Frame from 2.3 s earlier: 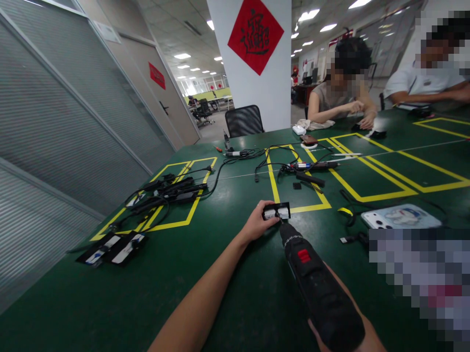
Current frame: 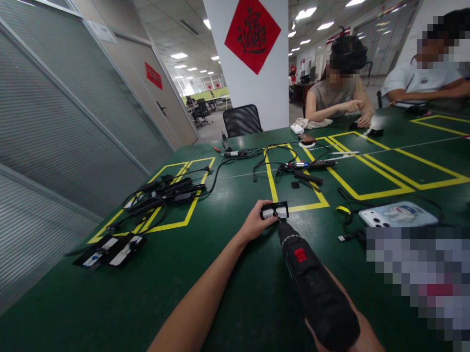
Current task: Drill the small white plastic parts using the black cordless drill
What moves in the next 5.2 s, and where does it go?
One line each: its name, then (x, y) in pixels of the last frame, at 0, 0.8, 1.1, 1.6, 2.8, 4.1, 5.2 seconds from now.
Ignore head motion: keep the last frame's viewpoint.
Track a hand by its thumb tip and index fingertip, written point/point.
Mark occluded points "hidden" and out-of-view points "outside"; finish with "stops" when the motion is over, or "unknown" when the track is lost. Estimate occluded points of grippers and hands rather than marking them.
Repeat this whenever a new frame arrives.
right hand: (312, 319)/(314, 273) (311, 317)/(318, 266) (311, 317)/(318, 265) (310, 316)/(319, 265) (309, 318)/(318, 265) stops

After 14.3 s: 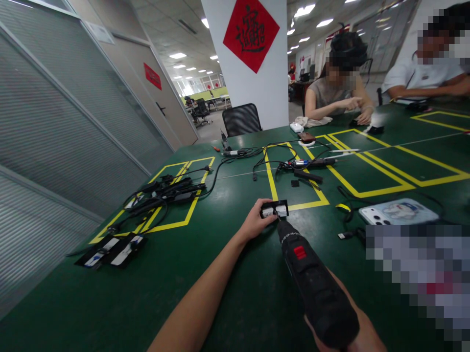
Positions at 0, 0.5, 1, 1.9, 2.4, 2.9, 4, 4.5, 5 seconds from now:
black cordless drill: (312, 279) (313, 279) (313, 278) (313, 279) (313, 279) (313, 278) (315, 275) (326, 279) (330, 288)
left hand: (276, 217)/(274, 202) (276, 217)/(274, 202) (276, 218)/(274, 202) (277, 217)/(280, 210) stops
right hand: (310, 320)/(316, 264) (309, 320)/(316, 263) (307, 320)/(317, 264) (311, 318)/(318, 264) (307, 314)/(316, 265) (312, 317)/(318, 263) (317, 318)/(325, 264) (325, 324)/(334, 270) (325, 319)/(333, 273)

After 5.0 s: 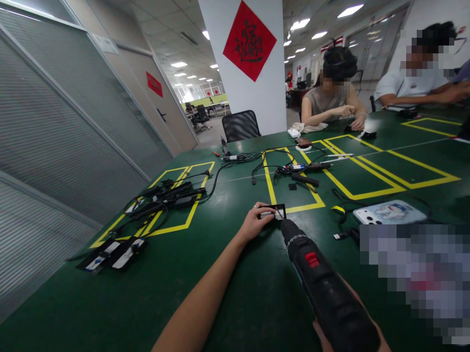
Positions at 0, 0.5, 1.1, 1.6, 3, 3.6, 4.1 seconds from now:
black cordless drill: (325, 286) (314, 272) (306, 271) (303, 269) (301, 271) stops
right hand: (320, 315)/(328, 271) (312, 311)/(320, 262) (310, 312)/(313, 260) stops

